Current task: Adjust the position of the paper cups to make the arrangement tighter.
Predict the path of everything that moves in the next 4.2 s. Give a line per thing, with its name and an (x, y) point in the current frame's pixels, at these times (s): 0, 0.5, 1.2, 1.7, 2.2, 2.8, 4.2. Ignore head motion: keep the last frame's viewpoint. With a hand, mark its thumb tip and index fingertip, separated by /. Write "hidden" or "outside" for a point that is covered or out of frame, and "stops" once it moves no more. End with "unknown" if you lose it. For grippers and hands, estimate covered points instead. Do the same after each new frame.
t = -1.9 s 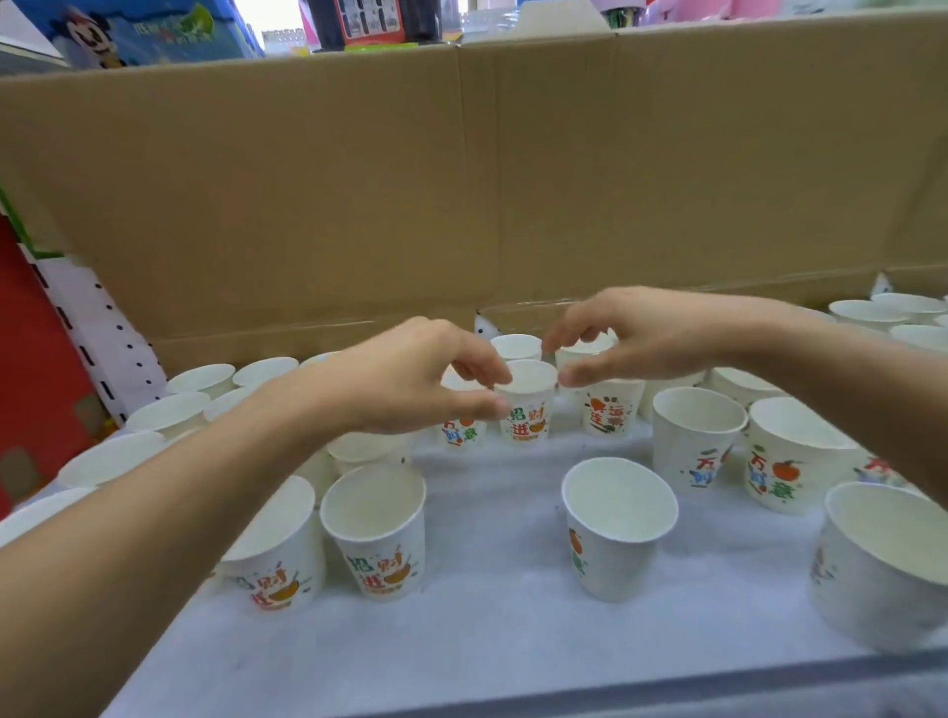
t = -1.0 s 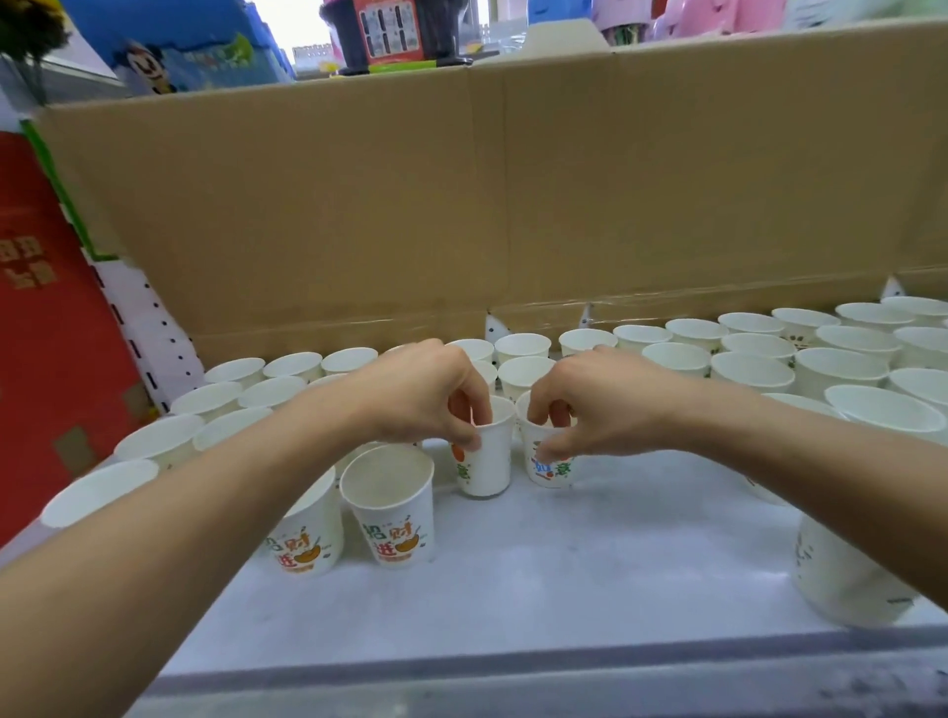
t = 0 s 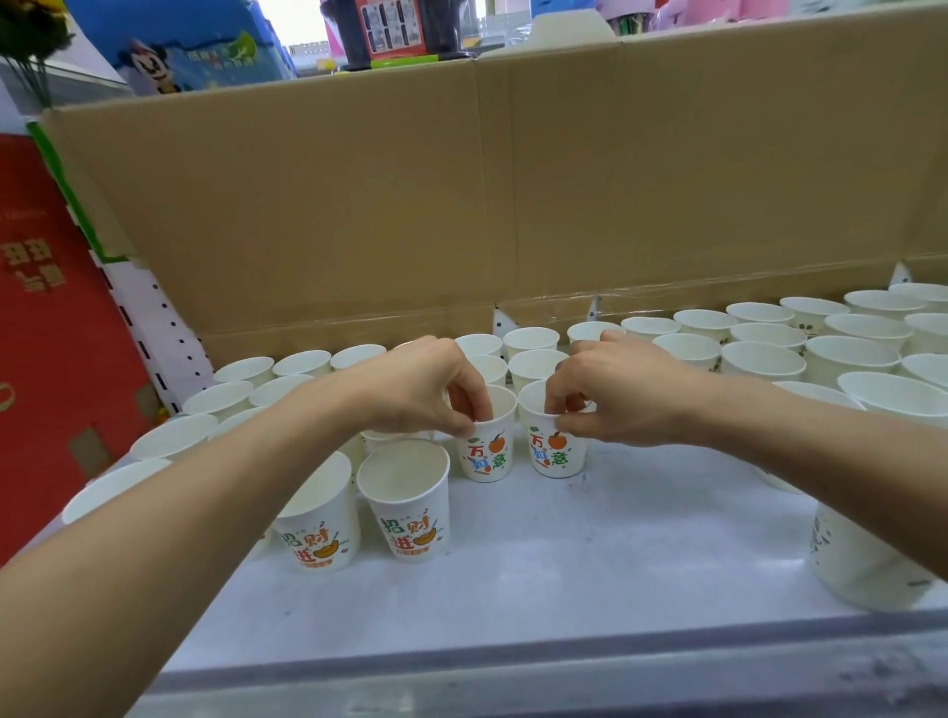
white paper cup with red lettering: (870, 558) (870, 558) (870, 558) (687, 512) (514, 507) (494, 500) (497, 506)
white paper cup with red lettering: hidden hidden outside (916, 541) (612, 497) (586, 488) (561, 494)
left hand: (475, 428)/(492, 422) (408, 406)/(413, 410) outside (768, 533)/(696, 423) (571, 517)/(514, 413) (520, 516)/(509, 424) (652, 324)/(648, 322)
right hand: (547, 407)/(549, 410) (508, 419)/(492, 391) outside (874, 546)/(920, 562) (600, 529)/(606, 405) (555, 507)/(587, 390) (682, 342)/(683, 348)

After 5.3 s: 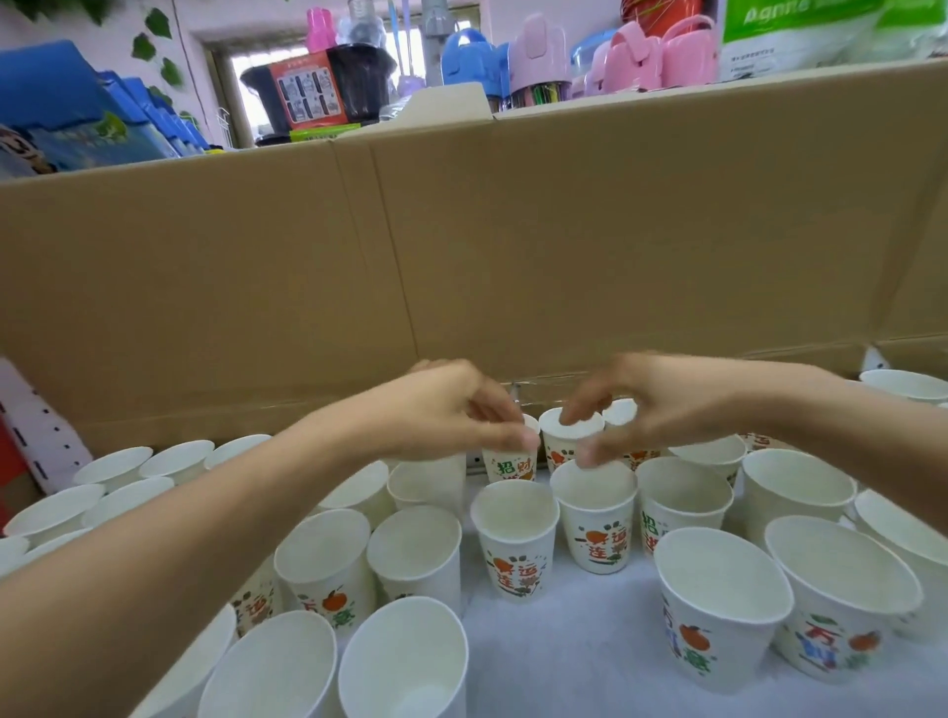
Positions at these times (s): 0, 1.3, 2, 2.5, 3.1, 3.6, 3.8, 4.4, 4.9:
white paper cup with orange fruit print: (720, 604) (727, 614) (625, 554) (513, 564) (514, 563) (515, 556) (516, 558) (506, 551) (506, 551)
white paper cup with orange fruit print: (837, 595) (837, 595) (731, 631) (612, 565) (613, 563) (615, 555) (614, 556) (608, 542) (608, 542)
left hand: (543, 443)/(528, 429) (739, 624)/(742, 577) (624, 552)/(636, 558) (526, 573)/(533, 563) (552, 595)/(528, 518) (547, 571)/(507, 496) (551, 573)/(512, 497) outside outside
right hand: (571, 460)/(552, 422) (748, 538)/(766, 522) (729, 634)/(761, 629) (605, 565)/(599, 560) (590, 589)/(578, 509) (579, 550)/(590, 453) (579, 562)/(590, 457) outside outside

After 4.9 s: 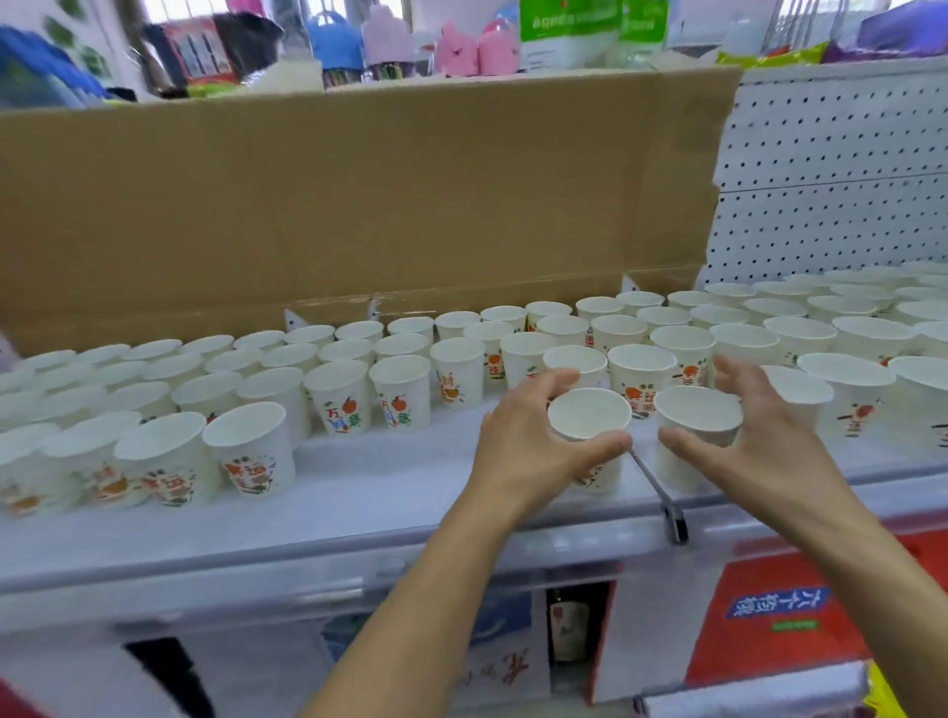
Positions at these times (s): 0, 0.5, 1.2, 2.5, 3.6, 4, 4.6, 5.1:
white paper cup with red lettering: (590, 437) (359, 439) (346, 441) (321, 461) stops
white paper cup with red lettering: (696, 434) (439, 429) (413, 428) (398, 449) stops
white paper cup with gold ingot print: (458, 370) hidden hidden (470, 385) (477, 405) stops
white paper cup with red lettering: hidden hidden hidden (478, 322) (478, 322) (472, 334) (460, 342) (464, 337)
white paper cup with red lettering: hidden hidden hidden (542, 308) (542, 308) (536, 328) (508, 340) (511, 337)
left hand: (637, 436)/(585, 369) (387, 425)/(363, 369) (364, 416)/(342, 366) (472, 372)/(475, 369) (477, 319)/(480, 319) (474, 344)/(475, 343) (450, 339)/(458, 339) (497, 396)/(504, 350)
right hand: (663, 428)/(710, 353) (396, 433)/(433, 357) (374, 414)/(411, 368) (536, 377)/(554, 371) (533, 301)/(544, 302) (557, 332)/(558, 336) (536, 334)/(522, 336) (532, 385)/(515, 349)

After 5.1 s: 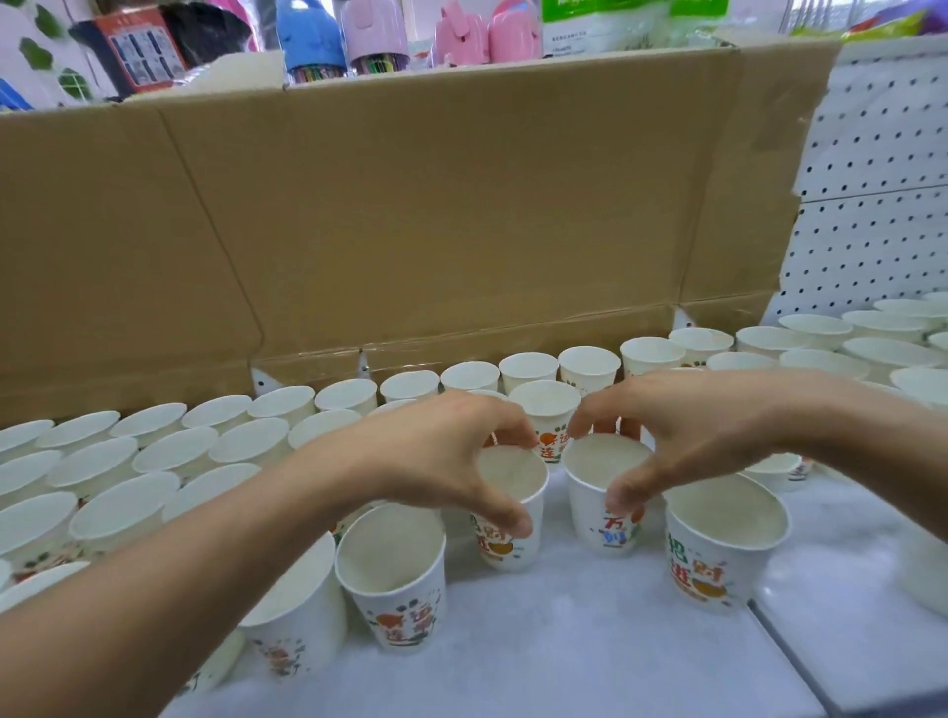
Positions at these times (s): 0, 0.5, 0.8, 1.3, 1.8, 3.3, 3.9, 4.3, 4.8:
white paper cup with gold ingot print: (508, 506) (494, 487) (494, 484) hidden hidden (503, 466) stops
white paper cup with orange fruit print: (607, 491) (583, 483) (573, 474) (570, 456) stops
white paper cup with gold ingot print: (721, 536) (721, 536) (721, 536) (721, 536) (673, 557) (498, 566) stops
white paper cup with red lettering: (773, 469) (773, 469) (773, 469) (773, 469) (749, 504) (596, 540) stops
white paper cup with green and red lettering: (652, 357) (652, 357) (652, 357) (652, 357) (652, 357) (652, 357) (674, 359) (657, 356) (665, 351)
left hand: (542, 525)/(542, 439) (543, 487)/(486, 408) (542, 481)/(487, 406) (640, 468)/(600, 422) (673, 541)/(674, 529) (630, 543)/(564, 424) (600, 385)/(600, 361) (613, 367)/(606, 361) (636, 359)/(619, 348)
right hand: (592, 505)/(557, 436) (553, 485)/(555, 397) (546, 474)/(552, 394) (668, 365)/(660, 358) (755, 496)/(764, 500) (665, 511)/(648, 418) (665, 344)/(659, 350) (668, 357)/(674, 363) (666, 352)/(656, 357)

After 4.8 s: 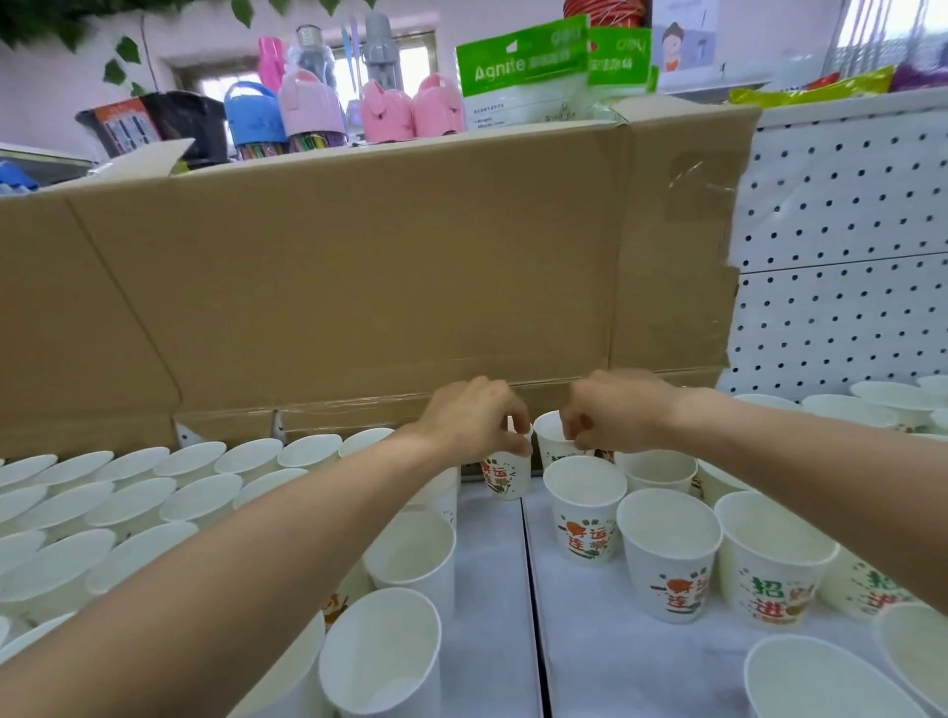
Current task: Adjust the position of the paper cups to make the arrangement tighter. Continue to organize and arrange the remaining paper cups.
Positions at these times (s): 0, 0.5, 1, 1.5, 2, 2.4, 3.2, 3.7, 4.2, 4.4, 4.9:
white paper cup with red lettering: (505, 462) (507, 452) (510, 440) (510, 440) hidden hidden hidden hidden hidden hidden hidden
white paper cup with red lettering: (585, 506) (588, 510) (506, 509) (502, 503) hidden hidden hidden hidden hidden hidden (520, 548)
white paper cup with red lettering: (656, 471) (659, 472) (595, 503) (573, 496) hidden hidden (575, 475) stops
white paper cup with red lettering: (670, 552) (670, 552) (670, 552) (670, 552) (669, 558) (606, 587) (506, 582) (504, 583) (498, 580) (504, 571) (504, 571)
white paper cup with green and red lettering: (773, 558) (773, 558) (773, 558) (773, 558) (765, 545) (723, 553) (610, 562) (606, 561) (595, 566) (597, 551) (597, 551)
white paper cup with green and red lettering: (829, 684) (829, 684) (829, 684) (829, 684) (829, 684) (829, 684) (829, 684) (829, 684) (829, 684) (829, 684) (810, 717)
white paper cup with red lettering: (915, 651) (915, 651) (915, 651) (915, 651) (915, 651) (915, 651) (915, 651) (915, 651) (915, 651) (915, 651) (945, 690)
left hand: (538, 442)/(528, 426) (583, 504)/(587, 486) (489, 492)/(492, 491) (504, 484)/(509, 471) (738, 590)/(703, 476) (648, 606)/(636, 501) (545, 596)/(546, 488) (555, 580)/(490, 490) (538, 570)/(506, 482) (619, 574)/(593, 470) outside/(818, 603)
right hand: (576, 435)/(568, 439) (621, 459)/(630, 464) (581, 489)/(609, 495) (547, 479)/(571, 486) (798, 600)/(691, 482) (732, 602)/(647, 467) (581, 593)/(565, 446) (569, 562)/(584, 451) (566, 566)/(574, 452) (619, 531)/(612, 457) outside

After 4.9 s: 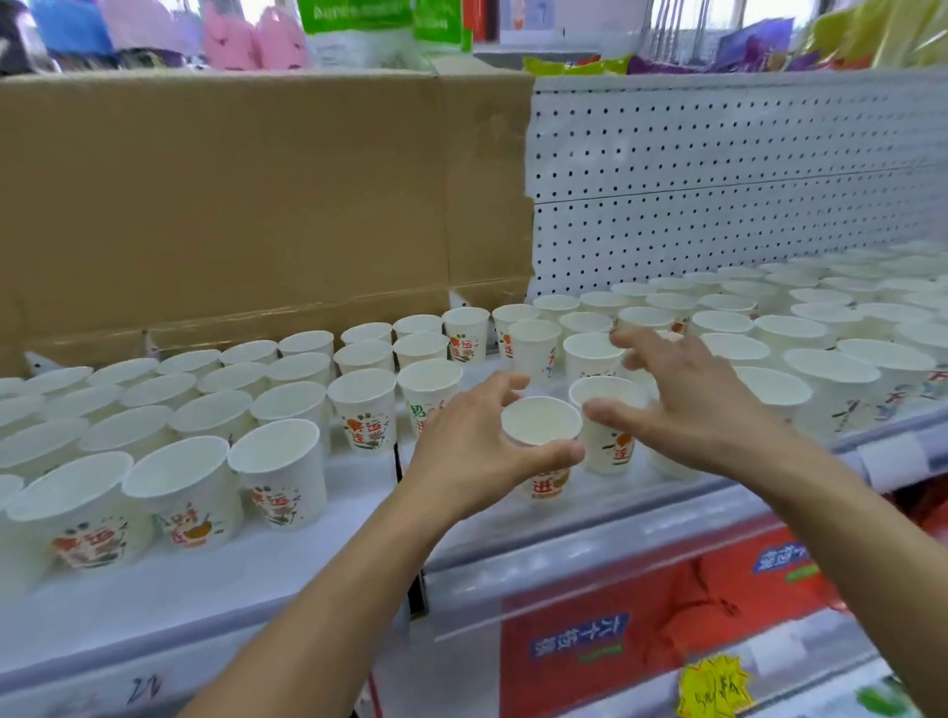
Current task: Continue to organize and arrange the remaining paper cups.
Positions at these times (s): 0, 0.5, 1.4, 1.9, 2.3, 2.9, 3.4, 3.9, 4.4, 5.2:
white paper cup with green and red lettering: (542, 444) (393, 447) (382, 457) (369, 458) (367, 458) (357, 459) stops
white paper cup with red lettering: (609, 422) (563, 438) (459, 431) (451, 440) (448, 442) (436, 437) stops
white paper cup with red lettering: (467, 335) (467, 335) (467, 335) (467, 335) (467, 335) (467, 335) (479, 327) hidden hidden (480, 305)
white paper cup with red lettering: (514, 327) (514, 327) (514, 327) (514, 327) (514, 327) (514, 327) (514, 311) (524, 300) stops
white paper cup with orange fruit print: (535, 348) (535, 348) (535, 348) (535, 348) (535, 348) (535, 348) (535, 348) (531, 346) (507, 352) (486, 353)
white paper cup with orange fruit print: hidden hidden (586, 324) (586, 324) (586, 324) (586, 324) (586, 324) (587, 323) (554, 343) (532, 344)
left hand: (591, 447)/(534, 371) (429, 425)/(389, 363) (409, 444)/(379, 376) (389, 439)/(357, 381) (383, 426)/(358, 368) (489, 299)/(497, 289) (503, 301)/(508, 294) (525, 334)/(530, 338) (526, 333)/(515, 335) (485, 337)/(484, 337)
right hand: (587, 402)/(606, 331) (530, 419)/(543, 324) (432, 440)/(447, 351) (426, 441)/(437, 370) (422, 439)/(439, 362) (574, 284)/(563, 292) (526, 311)/(519, 314) (604, 312)/(588, 322) (577, 328)/(565, 331) (547, 334)/(542, 339)

